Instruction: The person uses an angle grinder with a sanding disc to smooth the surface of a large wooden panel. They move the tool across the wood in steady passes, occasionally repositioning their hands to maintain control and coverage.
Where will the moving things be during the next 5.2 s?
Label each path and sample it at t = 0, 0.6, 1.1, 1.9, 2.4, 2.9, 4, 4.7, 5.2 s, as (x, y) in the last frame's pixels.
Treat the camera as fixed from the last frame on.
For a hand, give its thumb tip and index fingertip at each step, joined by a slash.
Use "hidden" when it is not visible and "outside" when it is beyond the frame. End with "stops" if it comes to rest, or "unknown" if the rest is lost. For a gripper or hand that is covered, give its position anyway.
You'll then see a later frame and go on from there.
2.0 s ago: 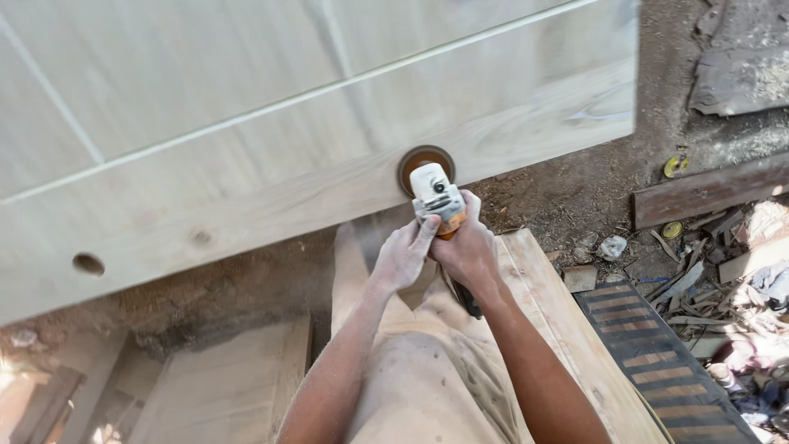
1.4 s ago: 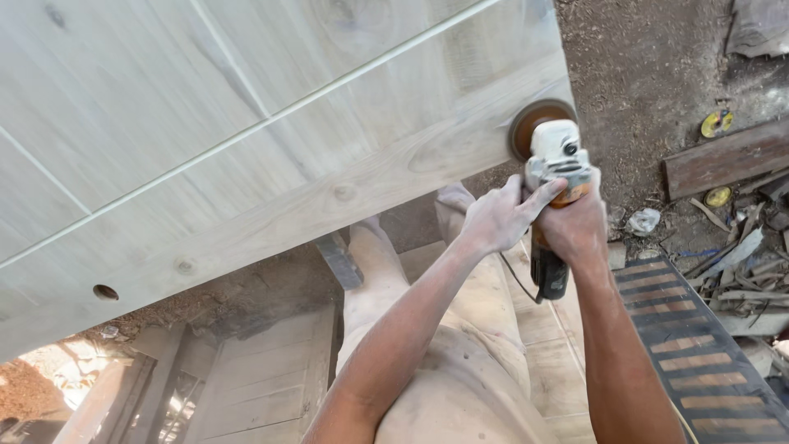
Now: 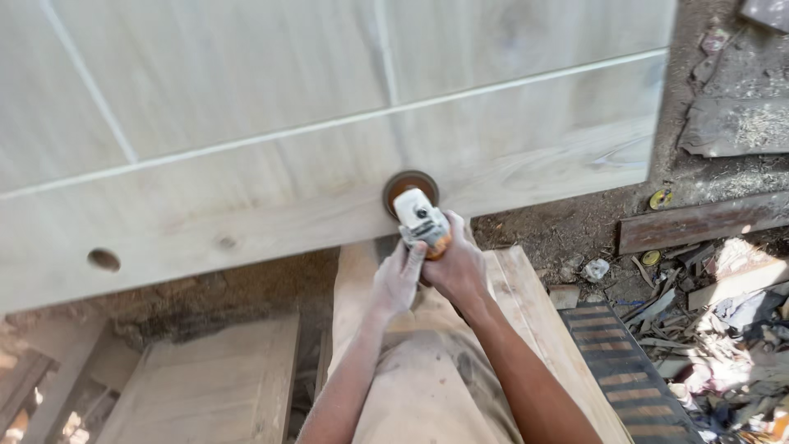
orange and white angle grinder: (428, 233) (620, 181) (296, 210) (246, 219) (620, 146) (531, 160) (551, 192) (588, 186) (657, 162)
left hand: (419, 242)/(421, 237) (632, 178)/(578, 191) (276, 216)/(297, 207) (225, 230)/(257, 219) (606, 167)/(561, 171) (213, 166)/(159, 156) (399, 158)/(383, 114) (468, 70)/(447, 27) (470, 65)/(442, 20)
right hand: (408, 246)/(451, 203) (589, 179)/(600, 170) (265, 230)/(308, 185) (234, 250)/(264, 186) (585, 165)/(626, 147) (499, 174)/(537, 153) (523, 202)/(555, 194) (558, 196)/(579, 208) (626, 161)/(631, 176)

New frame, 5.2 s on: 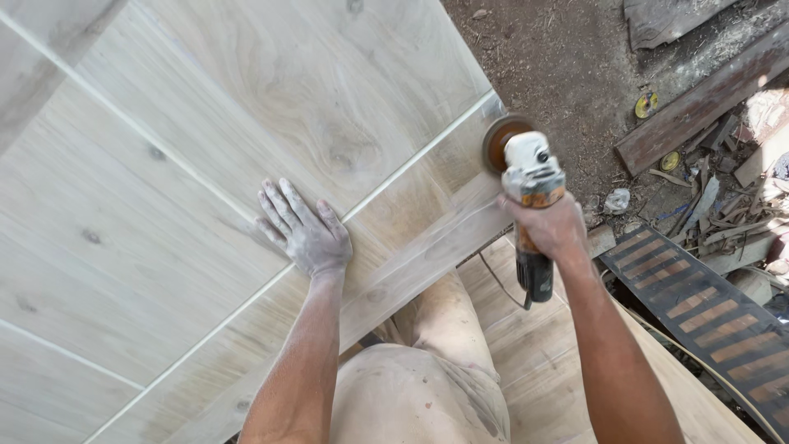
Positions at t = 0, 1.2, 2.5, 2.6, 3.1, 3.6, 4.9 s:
orange and white angle grinder: (536, 189) (546, 165) (554, 215) (551, 195) (528, 164) (567, 222) (255, 382)
left hand: (320, 198)/(280, 178) (322, 187)/(281, 167) (316, 184)/(274, 164) (315, 185)/(273, 164) (313, 185)/(275, 162) (311, 187)/(271, 166) (244, 408)/(253, 378)
right hand: (502, 205)/(525, 203) (510, 183)/(532, 177) (521, 225)/(539, 222) (518, 209)/(536, 204) (502, 189)/(526, 178) (530, 236)/(552, 230) (248, 405)/(274, 370)

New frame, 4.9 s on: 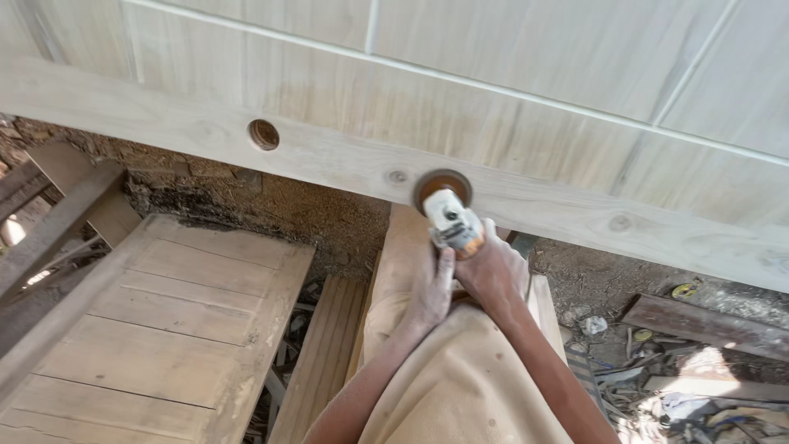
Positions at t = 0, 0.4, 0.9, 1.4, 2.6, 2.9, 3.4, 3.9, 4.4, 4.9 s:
orange and white angle grinder: (461, 233) (359, 212) (615, 290) outside (329, 234) (429, 227) outside outside (434, 179) (258, 156)
left hand: (449, 248)/(442, 225) (340, 221)/(358, 204) (613, 301)/(595, 277) (678, 301)/(688, 259) (298, 240)/(326, 225) (403, 229)/(423, 215) (641, 260)/(643, 221) (512, 160)/(471, 125) (413, 180)/(413, 173) (226, 156)/(268, 153)
right hand: (436, 247)/(477, 238) (347, 236)/(381, 175) (587, 296)/(638, 272) outside (311, 258)/(348, 208) (417, 255)/(451, 215) (753, 313)/(770, 313) outside (408, 191)/(450, 171) (253, 186)/(285, 123)

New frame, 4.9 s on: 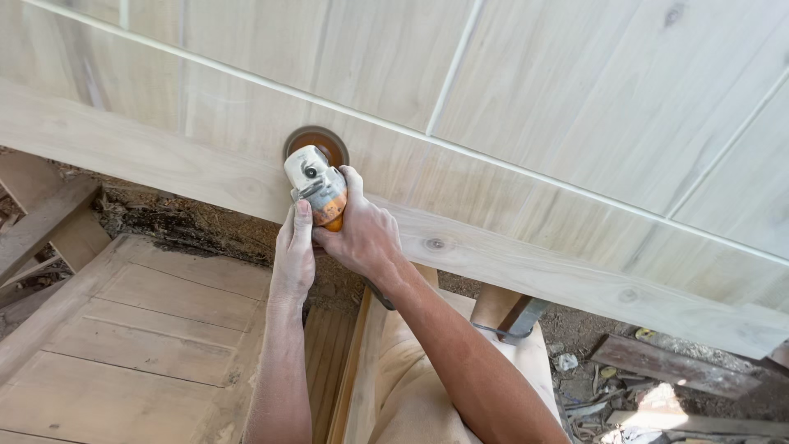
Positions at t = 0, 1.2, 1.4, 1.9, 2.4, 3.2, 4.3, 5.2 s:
orange and white angle grinder: (324, 199) (640, 297) (690, 315) (765, 353) outside (453, 266) (391, 273) (176, 166)
left hand: (300, 201)/(326, 193) (655, 308)/(609, 307) (709, 330)/(650, 326) outside/(709, 356) outside/(776, 388) (445, 277)/(420, 273) (374, 277)/(374, 273) (146, 162)/(196, 182)
right hand: (316, 230)/(353, 167) (618, 307)/(645, 279) (668, 324)/(692, 298) (738, 362)/(758, 339) (784, 391)/outside (423, 267)/(443, 259) (368, 292)/(396, 272) (146, 192)/(200, 176)

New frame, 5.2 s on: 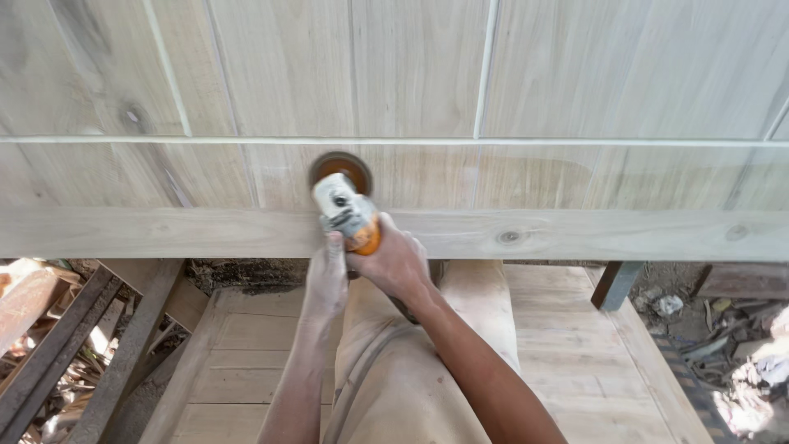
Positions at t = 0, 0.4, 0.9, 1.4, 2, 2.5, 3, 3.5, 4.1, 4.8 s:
orange and white angle grinder: (354, 227) (564, 216) (644, 255) (408, 239) (541, 226) (719, 247) outside outside (388, 241) (723, 288)
left hand: (338, 231)/(365, 235) (568, 221)/(542, 227) (668, 257)/(601, 254) (393, 247)/(393, 245) (537, 235)/(517, 247) (743, 260)/(686, 271) outside (484, 223)/(464, 182) (249, 177)/(213, 149) (621, 262)/(636, 220)
right hand: (343, 257)/(371, 229) (538, 244)/(554, 221) (618, 259)/(621, 240) (390, 264)/(434, 213) (514, 243)/(552, 211) (687, 269)/(717, 240) outside outside (373, 263)/(412, 247) (702, 306)/(708, 291)

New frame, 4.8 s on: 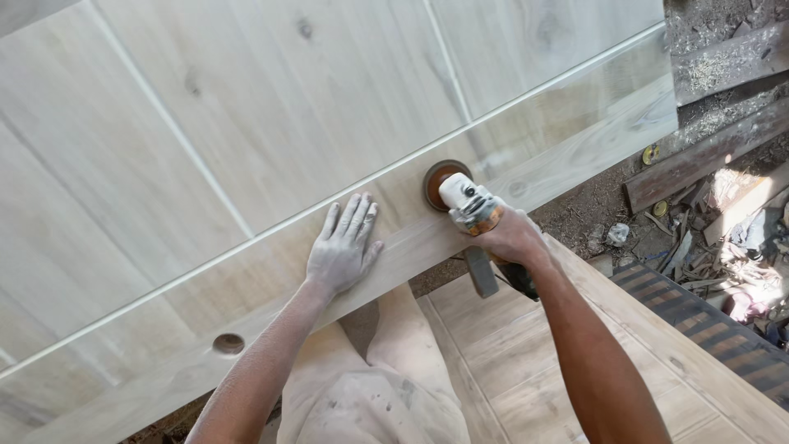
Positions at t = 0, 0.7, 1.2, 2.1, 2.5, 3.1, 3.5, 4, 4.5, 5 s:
orange and white angle grinder: (477, 213) (698, 97) (562, 175) (691, 117) (646, 148) (706, 97) (639, 151) (556, 217) (728, 116) (715, 135)
left hand: (381, 241)/(371, 204) (561, 159)/(566, 119) (454, 200)/(447, 162) (546, 113)/(532, 64) (523, 88)/(515, 52) (514, 84)/(508, 51) (515, 79)/(515, 47) (537, 69)/(541, 33) (542, 75)/(548, 39) (550, 70)/(554, 34)
right hand: (462, 238)/(479, 219) (669, 105)/(672, 102) (556, 199)/(565, 192) (668, 135)/(678, 132) (624, 163)/(638, 168) (681, 112)/(687, 112) (621, 164)/(636, 166) (550, 225)/(567, 212) (705, 134)/(715, 129) (691, 149)/(695, 150)

